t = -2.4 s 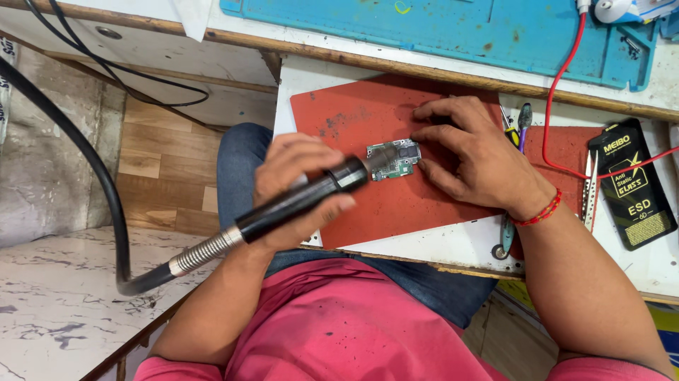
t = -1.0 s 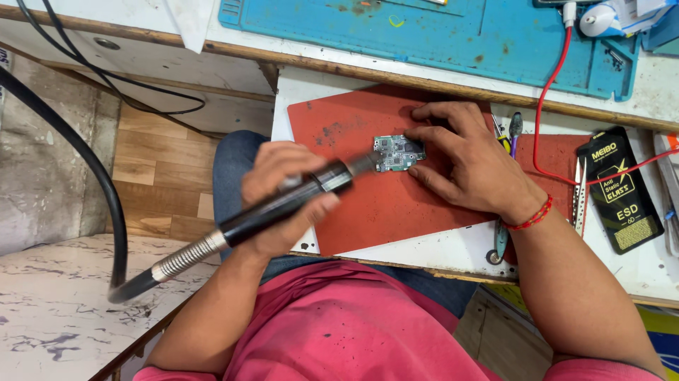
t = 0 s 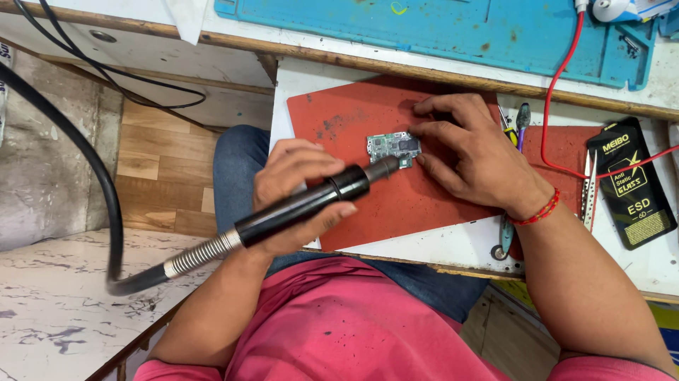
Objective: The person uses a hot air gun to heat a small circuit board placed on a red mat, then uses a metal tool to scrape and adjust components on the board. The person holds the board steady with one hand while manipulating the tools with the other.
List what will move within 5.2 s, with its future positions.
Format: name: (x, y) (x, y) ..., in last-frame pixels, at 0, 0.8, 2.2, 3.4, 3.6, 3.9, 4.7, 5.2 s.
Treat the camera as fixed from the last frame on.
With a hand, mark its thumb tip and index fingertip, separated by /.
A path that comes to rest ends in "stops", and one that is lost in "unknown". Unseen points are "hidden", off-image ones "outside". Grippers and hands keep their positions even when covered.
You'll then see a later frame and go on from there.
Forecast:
black hot air gun: (301, 206) (298, 201) (302, 209) (303, 210) (308, 219) (305, 206) (293, 198) (295, 204)
small green circuit board: (394, 149) (389, 161) (389, 163) (394, 150) (392, 154) (391, 160) (393, 159) (394, 153)
left hand: (355, 210)/(339, 168) (351, 202)/(333, 162) (354, 213)/(339, 172) (353, 213)/(336, 173) (359, 229)/(347, 188) (355, 208)/(337, 166) (347, 192)/(328, 158) (350, 206)/(332, 167)

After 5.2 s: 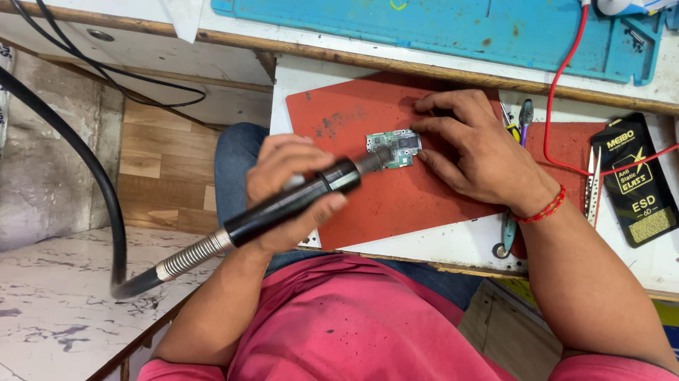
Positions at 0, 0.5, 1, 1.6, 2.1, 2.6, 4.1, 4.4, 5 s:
black hot air gun: (293, 202) (292, 208) (285, 196) (284, 203) (295, 210) (299, 208) (313, 210) (300, 214) (304, 221)
left hand: (349, 203)/(330, 164) (345, 210)/(333, 173) (340, 196)/(325, 164) (338, 196)/(319, 163) (351, 215)/(334, 174) (352, 213)/(336, 172) (364, 221)/(351, 174) (353, 222)/(341, 181) (356, 229)/(344, 190)
right hand: (425, 156)/(416, 125) (423, 164)/(410, 121) (420, 161)/(412, 123) (426, 154)/(417, 125) (426, 160)/(411, 128) (420, 166)/(411, 129) (422, 167)/(410, 140) (421, 169)/(412, 140) (423, 163)/(413, 132)

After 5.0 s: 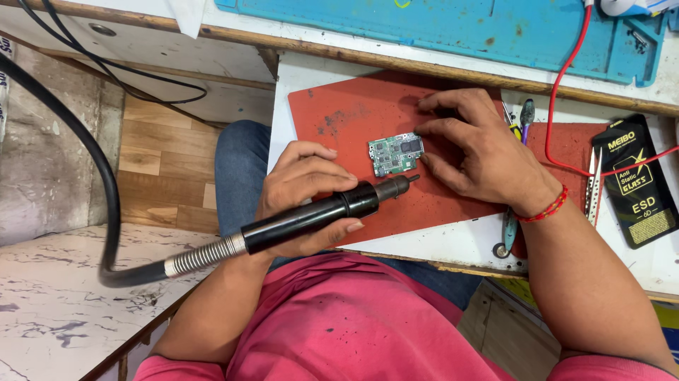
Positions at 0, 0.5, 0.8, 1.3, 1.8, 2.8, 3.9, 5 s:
black hot air gun: (310, 218) (292, 203) (288, 201) (286, 192) (275, 177) (292, 206) (285, 196) (298, 210)
small green circuit board: (396, 153) (403, 147) (404, 146) (402, 147) (403, 144) (410, 150) (396, 153) (394, 149)
left hand: (361, 226)/(350, 187) (344, 195)/(327, 166) (343, 199)/(328, 165) (340, 202)/(332, 163) (331, 175)/(316, 138) (349, 204)/(336, 163) (337, 195)/(323, 157) (351, 224)/(342, 179)
right hand: (428, 161)/(419, 129) (426, 164)/(416, 117) (422, 167)/(416, 125) (421, 168)/(421, 125) (427, 164)/(425, 115) (439, 161)/(439, 127) (428, 158)/(421, 124) (425, 158)/(425, 123)

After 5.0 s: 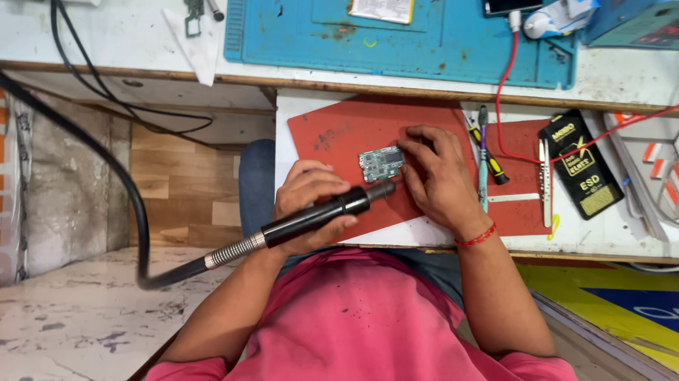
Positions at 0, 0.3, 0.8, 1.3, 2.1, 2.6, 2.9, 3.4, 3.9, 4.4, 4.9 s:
black hot air gun: (315, 217) (306, 201) (299, 205) (305, 211) (311, 211) (307, 209) (297, 214) (311, 223) (309, 220) (316, 210) (312, 205)
left hand: (356, 223)/(345, 190) (346, 194)/(328, 166) (338, 196)/(320, 170) (348, 213)/(334, 179) (350, 206)/(335, 175) (349, 205)/(334, 178) (338, 204)/(321, 178) (353, 221)/(338, 193) (350, 224)/(339, 193) (356, 207)/(341, 178) (353, 203)/(337, 174)

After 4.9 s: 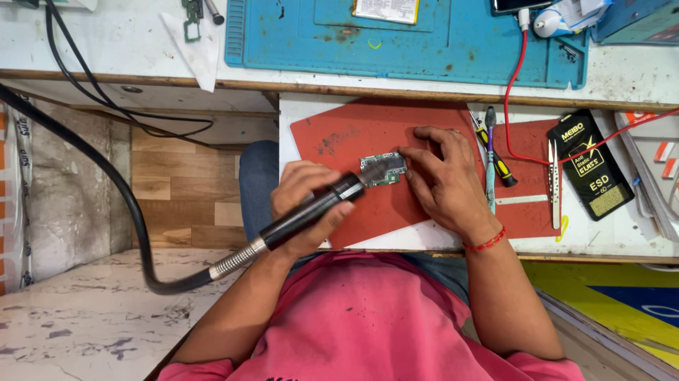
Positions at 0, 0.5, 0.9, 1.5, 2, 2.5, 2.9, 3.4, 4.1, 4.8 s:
black hot air gun: (311, 212) (308, 211) (312, 220) (307, 220) (308, 218) (317, 225) (308, 208) (314, 218) (309, 223) (306, 213)
left hand: (352, 209)/(336, 180) (348, 204)/(330, 178) (353, 215)/(339, 186) (349, 218)/(335, 187) (353, 218)/(336, 185) (359, 230)/(347, 196) (348, 201)/(332, 174) (358, 218)/(345, 186) (348, 216)/(336, 189) (349, 207)/(330, 177)

